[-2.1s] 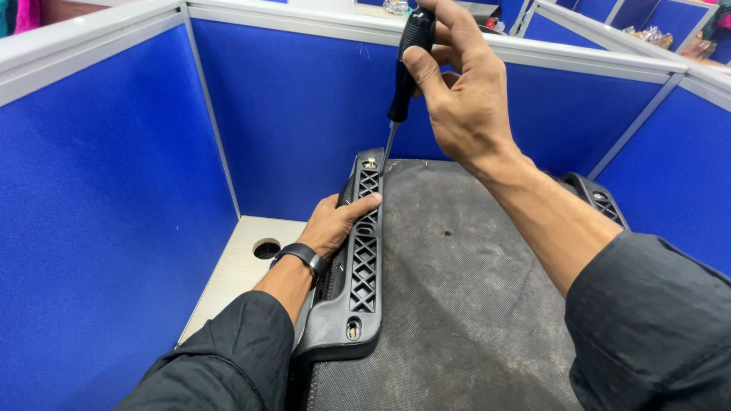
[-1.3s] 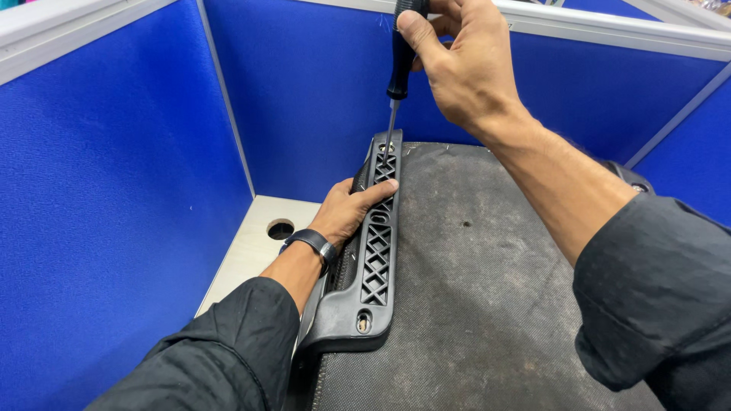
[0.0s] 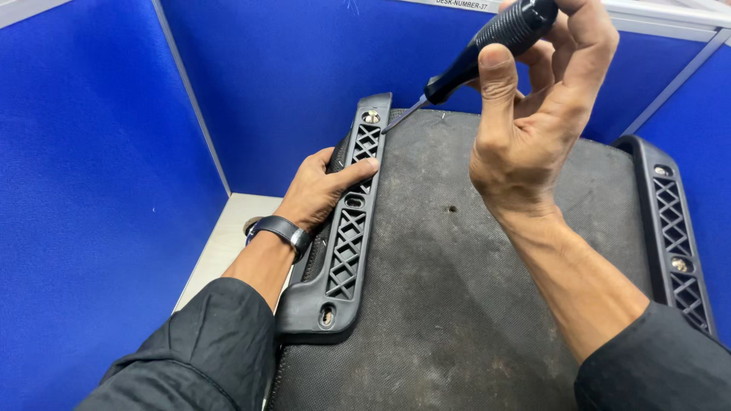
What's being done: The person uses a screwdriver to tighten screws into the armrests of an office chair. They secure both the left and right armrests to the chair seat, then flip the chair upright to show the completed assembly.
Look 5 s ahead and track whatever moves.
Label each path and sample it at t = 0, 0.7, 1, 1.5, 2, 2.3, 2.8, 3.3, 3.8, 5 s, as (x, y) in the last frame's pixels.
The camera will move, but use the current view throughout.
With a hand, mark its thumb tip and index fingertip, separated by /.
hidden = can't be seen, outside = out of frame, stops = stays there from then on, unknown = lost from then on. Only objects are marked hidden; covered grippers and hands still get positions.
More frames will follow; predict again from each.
black-handled screwdriver: (459, 72) (395, 39) (382, 41) (391, 31) (382, 21) (376, 32) (370, 30) (369, 54) (365, 53) (374, 53)
silver screw: (372, 115) (372, 115) (363, 118) (367, 116) (372, 120) (366, 126) (363, 129) (355, 129) stops
right hand: (483, 56)/(545, 8) outside (392, 4)/outside outside/(418, 17) outside/(420, 8) outside outside (355, 2)/outside outside outside

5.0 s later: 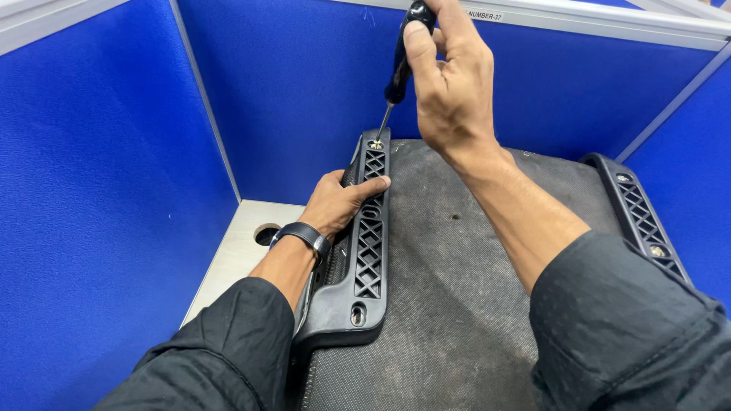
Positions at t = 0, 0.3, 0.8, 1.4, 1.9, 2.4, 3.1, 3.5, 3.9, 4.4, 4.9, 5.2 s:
left hand: (387, 183)/(374, 190) (387, 180)/(375, 189) (390, 182)/(376, 190) (388, 182)/(377, 189) (389, 182)/(377, 187) (388, 180)/(377, 187) (387, 180)/(377, 187) (388, 178)/(383, 170) (386, 183)/(365, 154) stops
right hand: (406, 17)/outside (387, 29)/outside (368, 43)/outside (394, 9)/outside (436, 14)/(420, 3) outside/(432, 37) (396, 7)/(408, 23) (392, 12)/outside (407, 15)/outside (392, 13)/(401, 13) (386, 21)/(401, 22) (379, 42)/(396, 24)

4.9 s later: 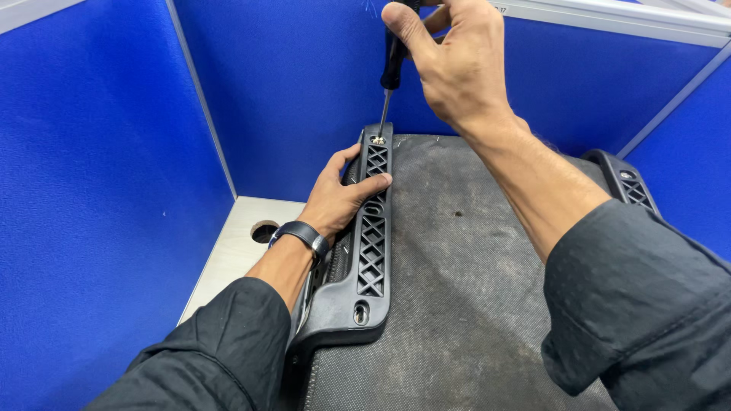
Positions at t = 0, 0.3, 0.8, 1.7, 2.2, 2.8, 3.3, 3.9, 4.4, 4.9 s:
black-handled screwdriver: (394, 63) (399, 70) (402, 63) (393, 60) (406, 66) (403, 67) (406, 65) (409, 67) (402, 66) (402, 70)
right hand: (390, 13)/(405, 14) (384, 35)/(400, 17) (397, 7)/(415, 5) outside/(408, 19) (394, 3)/(420, 19) (396, 9)/(413, 21) outside (404, 7)/(419, 10) (396, 13)/(417, 21) (390, 12)/(408, 18)

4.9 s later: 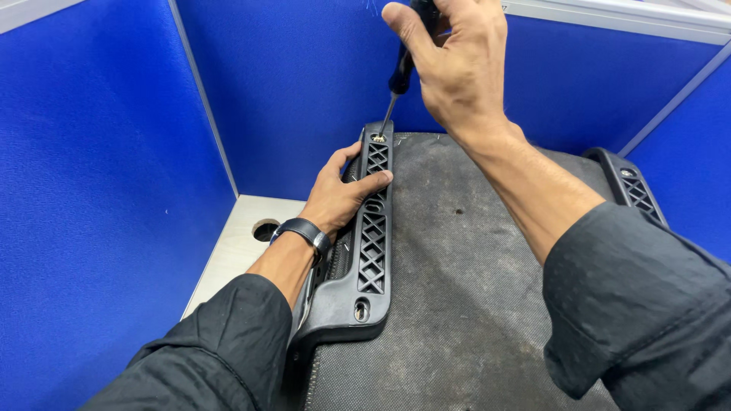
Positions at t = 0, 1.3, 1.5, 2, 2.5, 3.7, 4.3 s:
black-handled screwdriver: (403, 69) (396, 65) (399, 64) (399, 66) (399, 73) (395, 75) (389, 74)
right hand: (392, 11)/(409, 17) (399, 6)/(401, 28) (396, 8)/(413, 29) outside/(408, 30) (411, 16)/(408, 21) (395, 19)/(404, 6) (389, 8)/(400, 29)

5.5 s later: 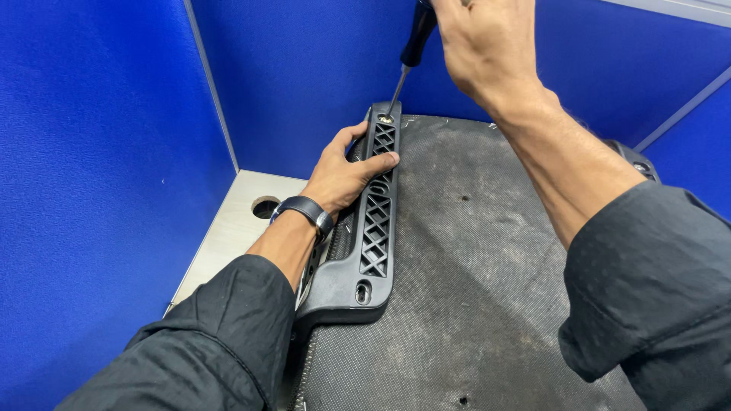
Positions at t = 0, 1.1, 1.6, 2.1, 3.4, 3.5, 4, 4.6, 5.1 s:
black-handled screwdriver: hidden (420, 48) (424, 51) (421, 46) (224, 283) stops
left hand: (395, 158)/(373, 126) (396, 158)/(377, 125) (399, 159)/(375, 127) (399, 157)/(378, 126) (390, 150)/(390, 156) (375, 143)/(386, 156) (384, 172)/(372, 162) (369, 189)/(363, 173) (369, 187)/(366, 179)

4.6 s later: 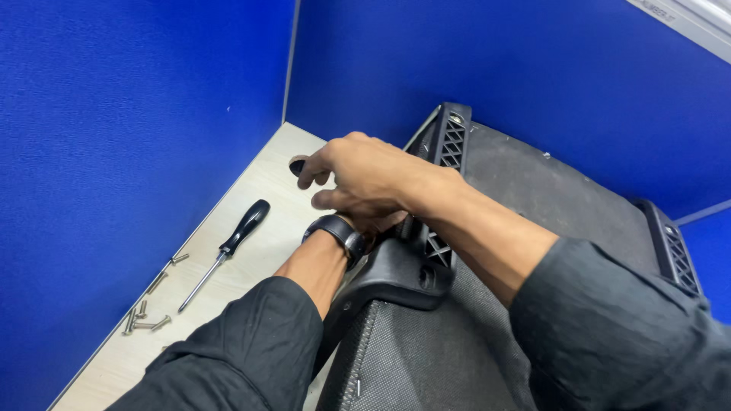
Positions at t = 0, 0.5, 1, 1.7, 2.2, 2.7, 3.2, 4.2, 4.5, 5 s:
black-handled screwdriver: (232, 243) (232, 243) (208, 245) (256, 186) (394, 111) (533, 76) (555, 40) (513, 49) stops
silver screw: (456, 119) (456, 119) (456, 119) (456, 119) (456, 119) (456, 119) (456, 119) (441, 126) stops
left hand: (410, 201)/(408, 181) (414, 200)/(410, 189) (414, 210)/(409, 201) (421, 188)/(421, 197) (440, 183)/(424, 169) (436, 191)/(422, 146) (434, 195)/(416, 135) (434, 196)/(420, 138) (432, 197)/(417, 141) (431, 198)/(414, 139)
right hand: (318, 202)/(306, 179) (261, 243)/(232, 225) (243, 235)/(216, 214) (263, 179)/(259, 156) (423, 86)/(423, 46) (570, 50)/(624, 19) outside outside/(542, 9) outside outside/(549, 18)

